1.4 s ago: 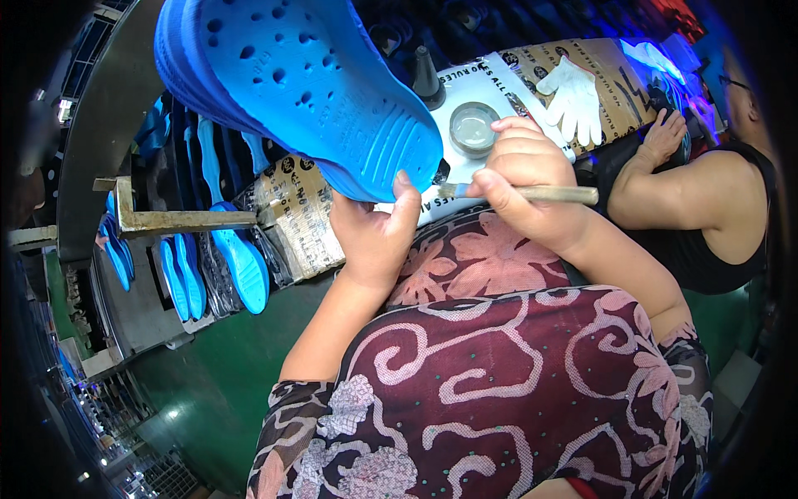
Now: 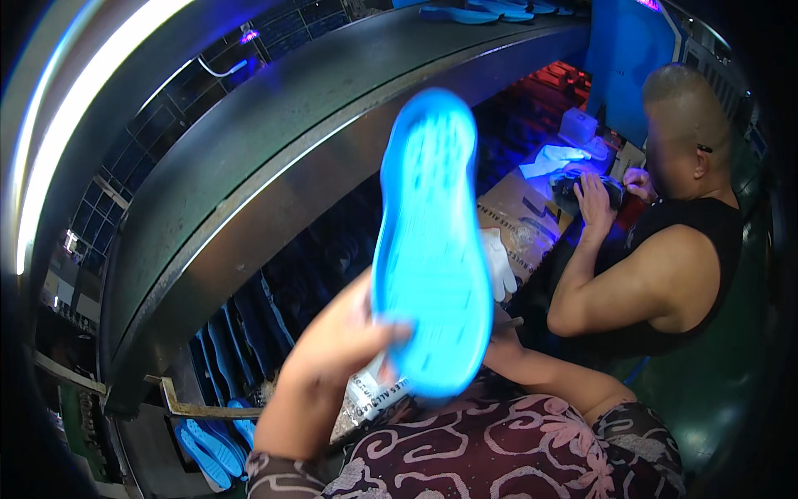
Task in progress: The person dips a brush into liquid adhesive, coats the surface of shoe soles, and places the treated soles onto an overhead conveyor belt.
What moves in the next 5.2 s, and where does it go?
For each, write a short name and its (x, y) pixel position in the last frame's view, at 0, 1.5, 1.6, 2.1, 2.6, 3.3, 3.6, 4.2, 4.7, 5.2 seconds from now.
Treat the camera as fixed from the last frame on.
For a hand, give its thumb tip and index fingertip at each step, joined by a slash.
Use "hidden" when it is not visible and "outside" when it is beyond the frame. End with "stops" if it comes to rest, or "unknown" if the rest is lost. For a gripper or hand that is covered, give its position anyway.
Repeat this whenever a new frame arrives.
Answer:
wooden-handled glue brush: (506, 324) (436, 344) (433, 345) (416, 373) (415, 364) (406, 385) (402, 387) (411, 372) (417, 360) (432, 347)
blue shoe sole: hidden (228, 454) (233, 468) (262, 352) (266, 337) (261, 346) (258, 348) (262, 343) (267, 341) (255, 320)
left hand: (401, 316)/(410, 268) (258, 464)/(260, 461) (274, 460)/(268, 455) (326, 390)/(311, 381) (340, 387)/(320, 372) (346, 390)/(322, 376) (347, 391)/(323, 377) (340, 388)/(321, 374) (335, 388)/(315, 375) (336, 384)/(312, 366)
right hand: (453, 322)/(458, 334) (414, 336)/(419, 353) (411, 337)/(415, 355) (386, 366)/(398, 376) (384, 363)/(398, 368) (378, 383)/(390, 381) (374, 384)/(390, 383) (380, 367)/(394, 373) (388, 356)/(401, 363) (401, 344)/(413, 354)

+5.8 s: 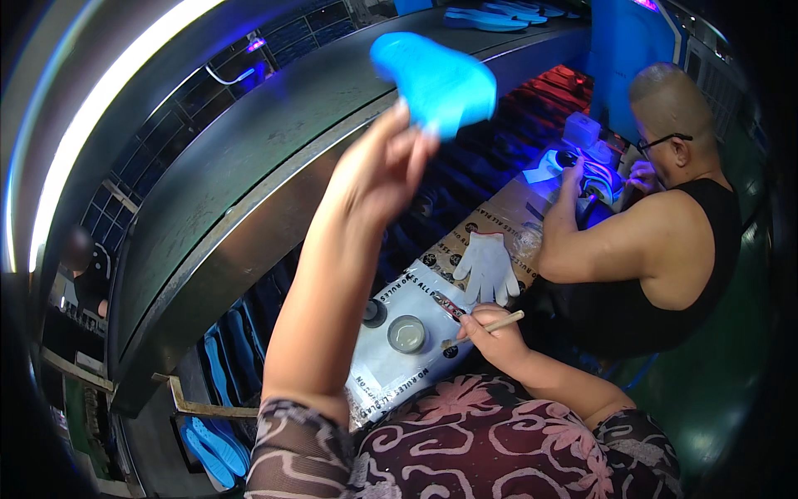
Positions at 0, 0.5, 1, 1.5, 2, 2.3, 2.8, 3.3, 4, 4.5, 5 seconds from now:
wooden-handled glue brush: (484, 328) (482, 329) (433, 329) (430, 337) (422, 341) (436, 337) (424, 341) (428, 339) (426, 348) (445, 342) (444, 323)
stack of blue shoe soles: (224, 445) (224, 445) (224, 445) (250, 449) (332, 402) stops
stack of blue shoe soles: (204, 454) (204, 454) (204, 454) (204, 454) (204, 454) (204, 454) (209, 444) (238, 465) (289, 469) (283, 412) (282, 409)
left hand: (401, 124)/(414, 127) (338, 361)/(339, 348) (238, 469)/(255, 475) (286, 482)/(278, 477) (356, 441)/(357, 430) (255, 466)/(259, 469) (236, 468)/(233, 467) (267, 498)/(263, 494) (292, 496)/(293, 489) (298, 439)/(287, 437) (344, 430)/(322, 414)
right hand: (465, 319)/(466, 334) (468, 317)/(469, 335) (413, 320)/(422, 336) (411, 324)/(423, 341) (404, 330)/(416, 345) (418, 324)/(429, 340) (406, 331)/(419, 347) (411, 327)/(421, 343) (408, 339)/(416, 357) (426, 332)/(432, 348) (423, 315)/(424, 328)

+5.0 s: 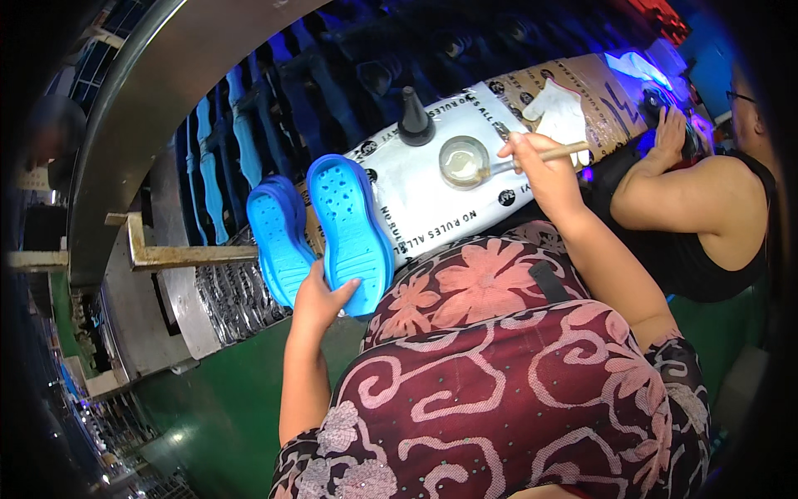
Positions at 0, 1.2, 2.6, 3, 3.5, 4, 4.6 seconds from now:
wooden-handled glue brush: (534, 158) (516, 138) (497, 201) (495, 206) (493, 212) (533, 188) (579, 176)
blue shoe sole: (349, 235) (342, 213) (279, 135) (273, 140) (250, 164) (221, 152) hidden
left hand: (354, 282)/(326, 258) (362, 259)/(364, 239) (390, 215)/(360, 195) (395, 216)/(368, 198) (391, 217)/(371, 202) (371, 209)/(344, 184) unknown
right hand: (511, 138)/(502, 158) (493, 125)/(490, 141) (446, 191)/(464, 199) (447, 198)/(462, 207) (443, 207)/(459, 215) (486, 171)/(496, 190) (563, 151)/(552, 173)

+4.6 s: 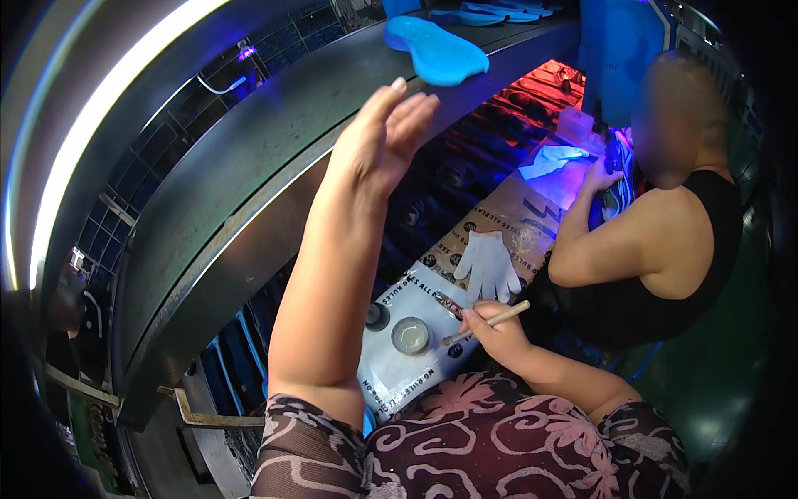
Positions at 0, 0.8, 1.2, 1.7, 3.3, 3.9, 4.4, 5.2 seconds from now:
wooden-handled glue brush: (486, 323) (463, 327) (456, 333) (453, 337) (410, 384) (416, 378) (414, 377) (448, 351)
blue shoe sole: (293, 415) (293, 415) (286, 417) (278, 419) (280, 377) (267, 385) (271, 378) (257, 372)
left hand: (404, 91)/(407, 99) (302, 438)/(279, 434) (307, 435)/(301, 433) (302, 430)/(306, 424) (357, 400)/(330, 386) (354, 398)/(337, 391) (354, 397)/(332, 387) (324, 390)/(298, 368)
right hand: (465, 313)/(466, 329) (447, 319)/(448, 336) (439, 321)/(442, 339) (434, 325)/(438, 342) (382, 387)/(397, 386) (385, 382)/(398, 383) (385, 375)/(398, 378) (423, 344)/(429, 359)

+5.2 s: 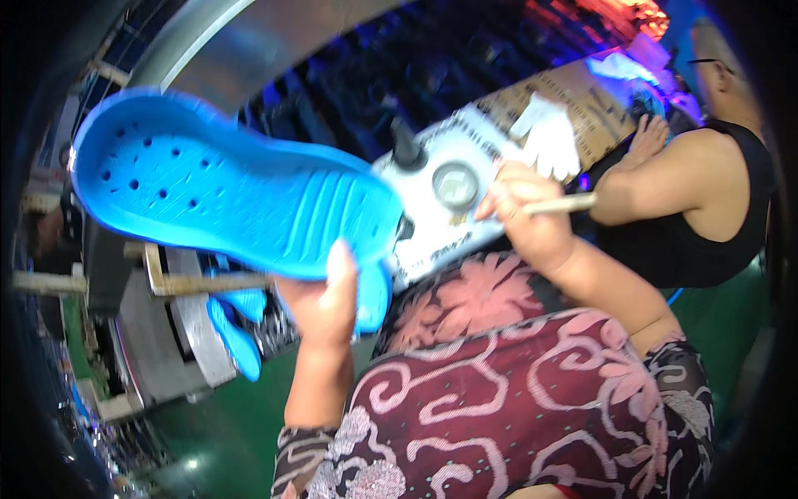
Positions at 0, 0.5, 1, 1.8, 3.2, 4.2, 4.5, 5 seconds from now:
wooden-handled glue brush: (524, 210) (556, 200) (543, 204) (496, 173) (510, 171) (485, 227) (485, 232) (478, 240)
blue shoe sole: (372, 297) (372, 297) (372, 297) (358, 259) (292, 196) (296, 178) stops
left hand: (342, 246)/(306, 212) outside (372, 215)/(363, 195) (352, 288)/(337, 285) (368, 245)/(342, 227) (387, 246)/(357, 223) stops
right hand: (494, 193)/(493, 216) (531, 184)/(527, 202) (525, 188)/(517, 207) (476, 161)/(477, 178) (497, 145)/(484, 171) (438, 223)/(457, 227) (440, 228)/(458, 233) (435, 238)/(452, 240)

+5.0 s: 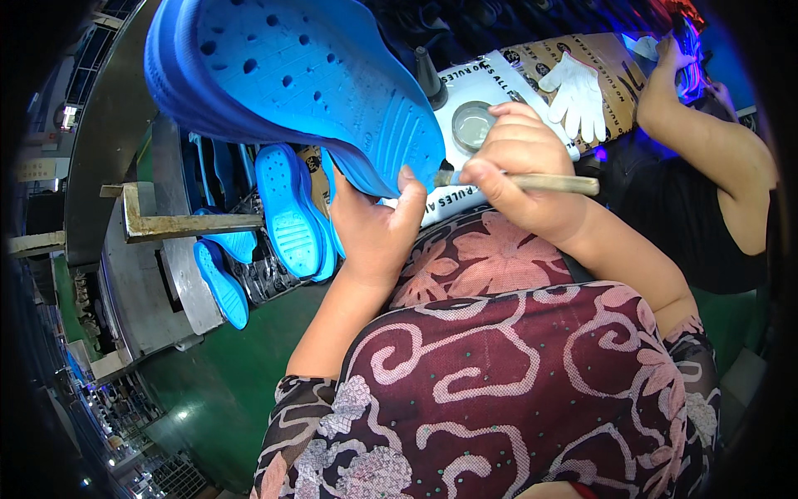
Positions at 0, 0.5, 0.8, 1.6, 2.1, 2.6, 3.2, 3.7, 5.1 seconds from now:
wooden-handled glue brush: (517, 181) (526, 171) (518, 167) (589, 150) (588, 148) (540, 134) (503, 118) (545, 100) (521, 169)
blue shoe sole: (299, 85) (294, 87) (312, 82) outside hidden hidden hidden hidden hidden
blue shoe sole: (289, 212) (289, 212) (289, 212) (289, 212) (289, 212) (290, 213) (322, 209) (306, 151) (313, 83)
right hand: (469, 171)/(486, 178) (479, 153)/(492, 169) (475, 151)/(487, 167) (565, 128)/(562, 149) (572, 127)/(562, 147) (524, 118)/(514, 135) (483, 110)/(491, 119) (541, 74)/(524, 95) (479, 155)/(493, 163)

